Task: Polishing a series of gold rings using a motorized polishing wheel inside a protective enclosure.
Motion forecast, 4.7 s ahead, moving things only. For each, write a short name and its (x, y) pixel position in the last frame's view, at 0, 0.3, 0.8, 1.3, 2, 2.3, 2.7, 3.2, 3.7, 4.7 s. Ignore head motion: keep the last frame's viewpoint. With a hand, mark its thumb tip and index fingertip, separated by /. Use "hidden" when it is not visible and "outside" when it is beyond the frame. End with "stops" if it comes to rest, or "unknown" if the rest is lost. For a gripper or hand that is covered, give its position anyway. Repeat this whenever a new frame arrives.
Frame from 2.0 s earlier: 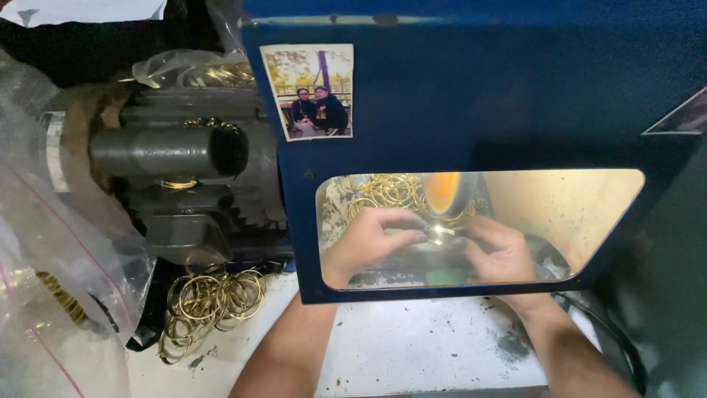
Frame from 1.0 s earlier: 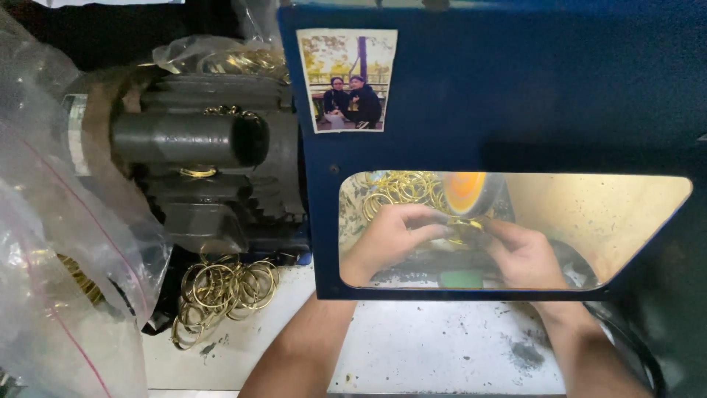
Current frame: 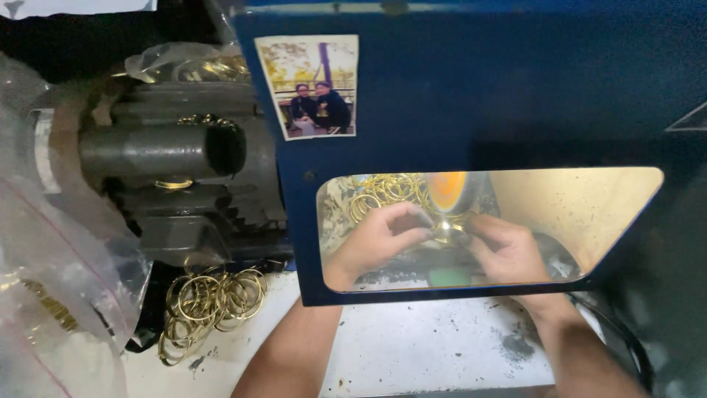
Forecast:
gold bangle ring: (447, 229) (448, 228) (448, 228) (452, 230) (443, 223) (450, 227) (447, 228) (443, 228) (434, 298) (452, 234)
left hand: (431, 229)/(436, 215) (431, 219)/(432, 210) (428, 224)/(432, 210) (434, 224)/(442, 219) (426, 211)/(430, 203) (433, 227)/(440, 217) (431, 222)/(438, 212) (424, 218)/(433, 216) (429, 295)/(441, 283) (443, 226)/(433, 220)
right hand: (457, 233)/(450, 219) (466, 231)/(459, 213) (468, 228)/(457, 216) (467, 216)/(456, 207) (451, 216)/(442, 218) (463, 222)/(455, 217) (458, 216)/(446, 207) (453, 216)/(444, 226) (446, 322)/(458, 323) (441, 251)/(436, 249)

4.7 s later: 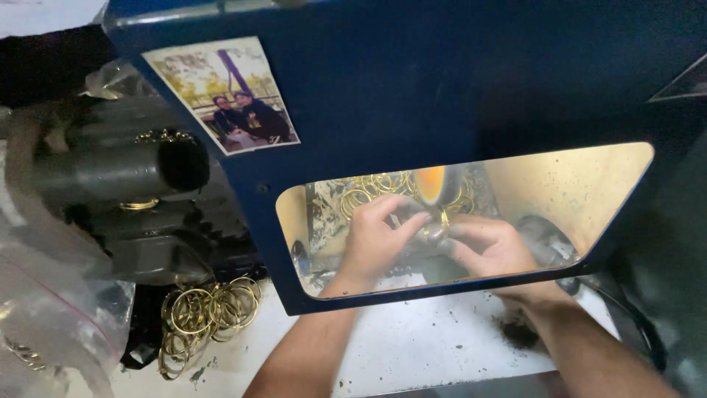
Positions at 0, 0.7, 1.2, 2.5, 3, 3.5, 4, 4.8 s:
left hand: (434, 217)/(422, 211) (429, 215)/(421, 206) (429, 217)/(423, 217) (426, 211)/(419, 204) (427, 213)/(418, 204) (427, 213)/(421, 203) (427, 212)/(420, 198) (424, 211)/(417, 195)
right hand: (432, 244)/(427, 242) (426, 227)/(417, 224) (429, 243)/(416, 235) (454, 250)/(433, 233) (459, 248)/(442, 227) (456, 247)/(439, 227) (446, 244)/(431, 221) (448, 245)/(427, 228)

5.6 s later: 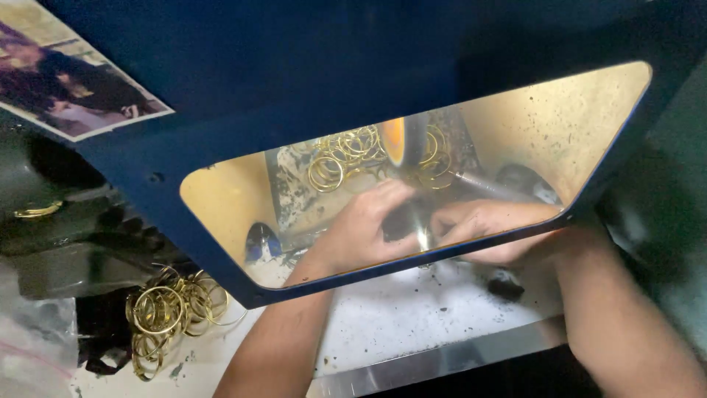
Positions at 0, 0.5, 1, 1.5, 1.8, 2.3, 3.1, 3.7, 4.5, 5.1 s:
gold bangle ring: (423, 238) (426, 231) (410, 252) (409, 245) (409, 244) (398, 233) (156, 306) hidden hidden hidden
left hand: (427, 240)/(422, 200) (428, 248)/(417, 193) (419, 251)/(419, 188) (434, 274)/(440, 204) (429, 276)/(436, 204) (401, 230)/(413, 216) (195, 318)/(176, 308) (230, 341)/(233, 334) (173, 393)/(168, 382) (182, 325)/(159, 325)
right hand: (447, 250)/(418, 260) (449, 255)/(423, 258) (444, 295)/(450, 284) (449, 263)/(448, 262) (447, 261)/(422, 254) (452, 260)/(415, 244) (437, 210)/(414, 184) (442, 217)/(415, 188) (441, 234)/(411, 203) (439, 225)/(411, 193)

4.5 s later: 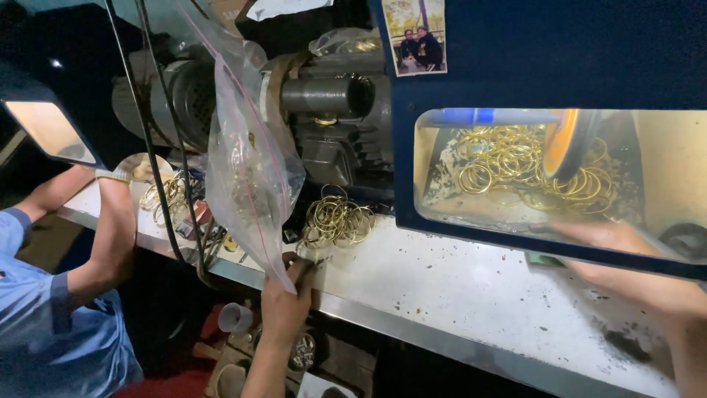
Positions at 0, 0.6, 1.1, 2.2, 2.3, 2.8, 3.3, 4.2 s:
gold bangle ring: hidden hidden hidden hidden hidden (499, 163) (554, 210) (557, 191)
green polishing compound block: (546, 260) (546, 260) (546, 260) (566, 213) (546, 217) (542, 257) (533, 260) (533, 260)
left hand: (310, 273)/(310, 265) (336, 231)/(325, 223) (534, 200)/(529, 175) (477, 180)/(488, 158) (481, 174)/(488, 152) (496, 163)/(516, 154) (535, 200)/(539, 212) (538, 184)/(549, 188)
right hand: (567, 258)/(546, 226) (569, 251)/(550, 217) (550, 264)/(542, 245) (562, 213)/(560, 206) (533, 216)/(537, 205) (536, 266)/(528, 232) (569, 217)/(559, 203) (566, 204)/(564, 190)

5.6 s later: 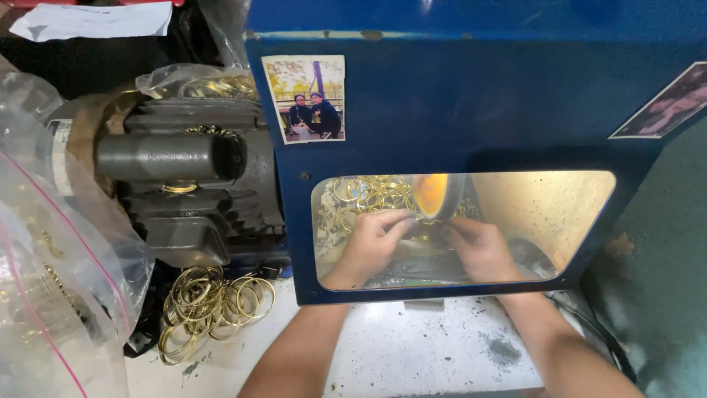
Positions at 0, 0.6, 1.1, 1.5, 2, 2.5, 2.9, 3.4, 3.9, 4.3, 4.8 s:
gold bangle ring: (429, 229) (428, 227) (431, 228) (426, 227) (431, 231) (423, 229) (430, 230) (433, 228) (428, 229) (424, 262) (425, 289)
left hand: (410, 220)/(418, 213) (409, 215)/(419, 209) (417, 223)/(420, 214) (410, 216)/(413, 209) (416, 240)/(418, 208) (406, 218)/(410, 209) (416, 222)/(417, 211) (416, 226)/(420, 220) (407, 216)/(411, 206) (415, 268)/(427, 237) (419, 296)/(436, 269)
right hand: (444, 237)/(436, 223) (442, 235)/(435, 223) (445, 238)/(434, 221) (440, 228)/(428, 224) (446, 236)/(435, 224) (438, 234)/(429, 226) (447, 231)/(440, 223) (445, 234)/(437, 224) (440, 230)/(432, 219) (444, 280)/(442, 284) (432, 321)/(445, 324)

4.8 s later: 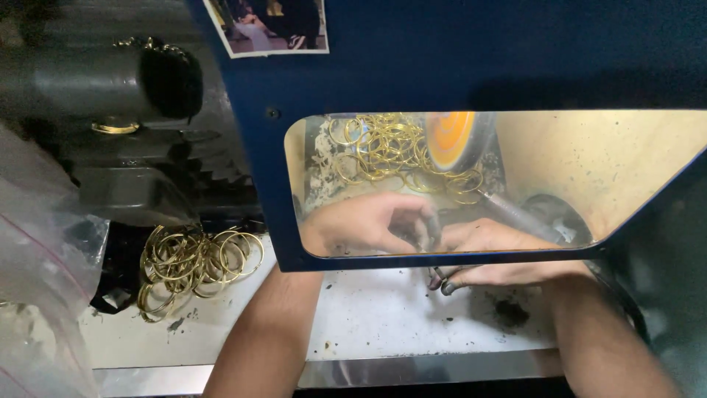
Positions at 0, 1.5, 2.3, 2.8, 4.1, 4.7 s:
gold bangle ring: (432, 252) (455, 193) (453, 192) (449, 189) (446, 187) (452, 192)
left hand: (425, 259)/(445, 229) (449, 179)/(451, 188) (443, 185)/(431, 205) (436, 191)/(426, 210) (435, 197)/(436, 217) (442, 200)/(442, 219)
right hand: (438, 288)/(452, 291) (445, 209)/(435, 209) (445, 214)/(439, 207) (445, 195)/(444, 190) stops

